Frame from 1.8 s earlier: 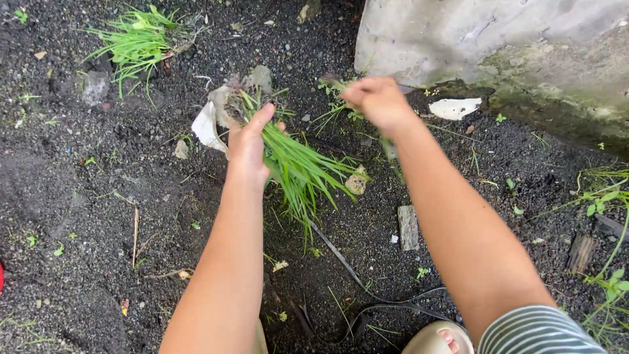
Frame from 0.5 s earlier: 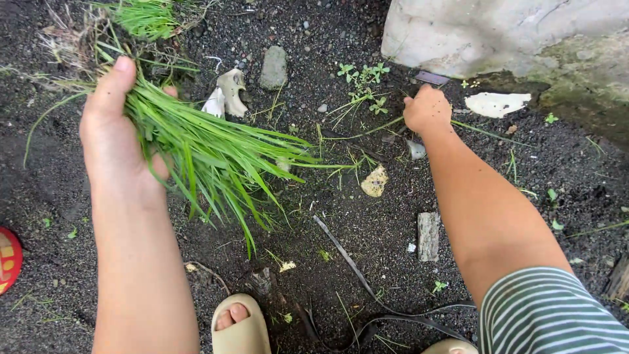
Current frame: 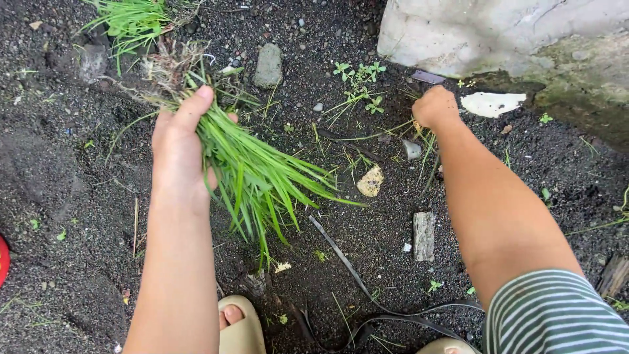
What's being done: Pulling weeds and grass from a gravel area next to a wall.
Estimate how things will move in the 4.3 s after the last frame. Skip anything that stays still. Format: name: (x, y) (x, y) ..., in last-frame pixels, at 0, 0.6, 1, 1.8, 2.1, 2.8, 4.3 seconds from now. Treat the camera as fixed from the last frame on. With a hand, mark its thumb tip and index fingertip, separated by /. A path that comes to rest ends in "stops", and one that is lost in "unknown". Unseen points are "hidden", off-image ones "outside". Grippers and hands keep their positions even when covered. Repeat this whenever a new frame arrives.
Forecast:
bundle of green grass with roots: (234, 148) (257, 143) (244, 147) (284, 170) (305, 197) (205, 174) (216, 181)
long-bladed grass tuft: (421, 126) (434, 95) (455, 115) (326, 91) hidden hidden hidden
small broadleaf weed: (359, 82) (359, 82) (359, 82) (359, 82) (359, 82) (379, 76) (403, 58)
left hand: (207, 90)/(198, 89) (236, 83)/(228, 88) (224, 88)/(218, 88) (263, 119)/(256, 117) (251, 117)/(277, 117) (166, 130)/(162, 132) (174, 137)/(177, 141)
right hand: (426, 107)/(433, 104) (435, 72)/(434, 77) (445, 90)/(452, 96) (312, 74)/(309, 69) (264, 144)/(265, 120) (394, 88)/(396, 71) (397, 74)/(406, 76)

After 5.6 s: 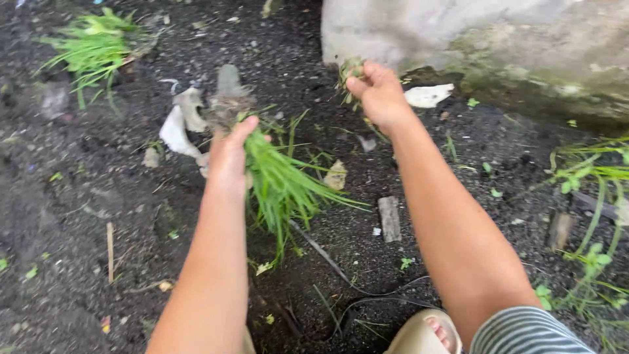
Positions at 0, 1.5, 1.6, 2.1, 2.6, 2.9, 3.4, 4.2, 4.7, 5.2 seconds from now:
bundle of green grass with roots: (267, 167) (77, 189) (73, 199) (96, 192) (123, 183) (158, 181) (169, 174) (162, 172) (167, 170) (177, 167)
thin grass sprigs: hidden hidden hidden (304, 134) (300, 152) (327, 148) (325, 149) (321, 160) (326, 145) (324, 132)
left hand: (253, 120)/(241, 110) (24, 142)/(0, 133) (17, 155)/outside (49, 145)/(31, 141) (81, 139)/(62, 141) (120, 135)/(112, 129) (137, 128)/(112, 132) (127, 126)/(130, 123) (135, 126)/(139, 122) (144, 125)/(150, 123)
right hand: (348, 81)/(346, 79) (270, 114)/(279, 109) (273, 114)/(280, 109) (265, 126)/(278, 123) (288, 130)/(293, 131) (320, 131)/(324, 131) (325, 140)/(326, 147) (321, 153)/(323, 153) (327, 147)/(339, 147) (330, 135)/(332, 138)

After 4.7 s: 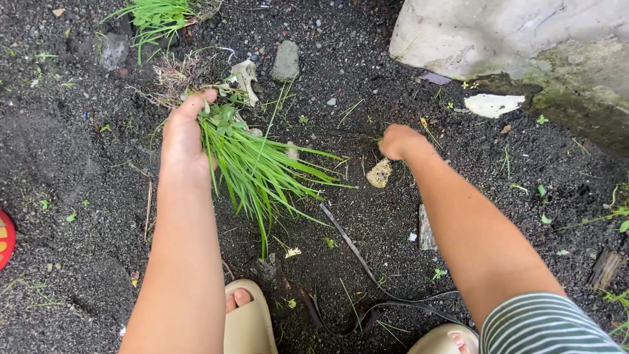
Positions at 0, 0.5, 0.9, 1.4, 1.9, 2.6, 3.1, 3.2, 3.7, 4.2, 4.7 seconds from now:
bundle of green grass with roots: (228, 143) (237, 141) (237, 140) (229, 140) (173, 90) (193, 175) (117, 153) (74, 143) (242, 172) (261, 168) (290, 82)
thin grass sprigs: (379, 142) (380, 128) (395, 146) (413, 128) (358, 110) (300, 102) (326, 66) (342, 53) (283, 61) hidden hidden
left hand: (208, 94)/(210, 91) (215, 95)/(220, 94) (213, 96)/(219, 94) (213, 85)/(213, 84) (182, 23)/(171, 2) (187, 139)/(176, 124) (112, 120)/(91, 84) (69, 108)/(37, 70) (234, 132)/(223, 121) (238, 118)/(253, 121) (321, 46)/(319, 26)
right hand: (380, 144)/(392, 146) (386, 132)/(387, 136) (392, 153)/(397, 154) (410, 129)/(414, 136) (356, 112)/(357, 122) (313, 107)/(309, 101) (328, 64)/(327, 65) (339, 51)/(337, 55) (281, 67)/(278, 74) (234, 164)/(235, 128) (456, 3)/outside

